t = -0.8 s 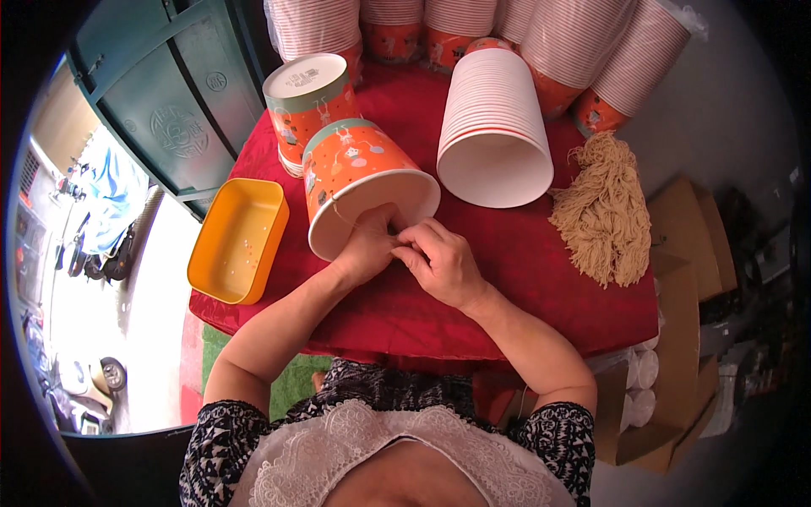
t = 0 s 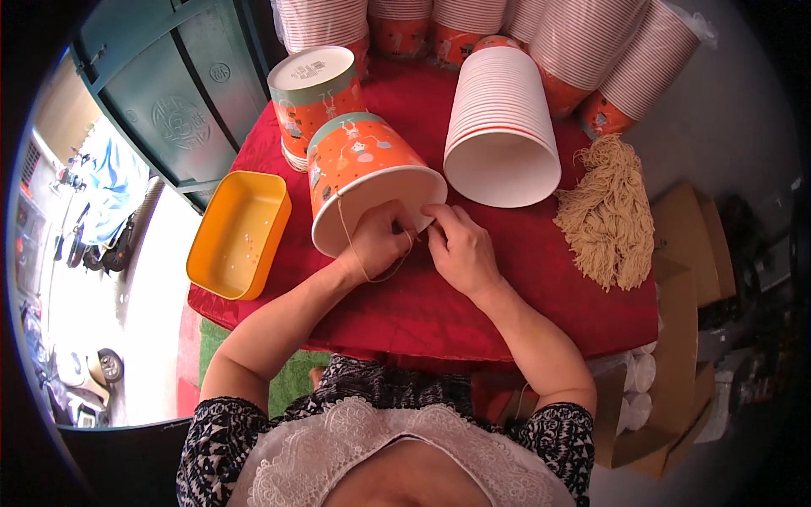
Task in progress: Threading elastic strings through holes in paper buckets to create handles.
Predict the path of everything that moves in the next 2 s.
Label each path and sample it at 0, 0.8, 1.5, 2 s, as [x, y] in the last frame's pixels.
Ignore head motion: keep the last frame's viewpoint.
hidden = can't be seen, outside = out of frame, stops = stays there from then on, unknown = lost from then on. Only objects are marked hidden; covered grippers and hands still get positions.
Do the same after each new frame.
tan elastic string: [365, 275] [382, 262] [377, 274] [379, 275]

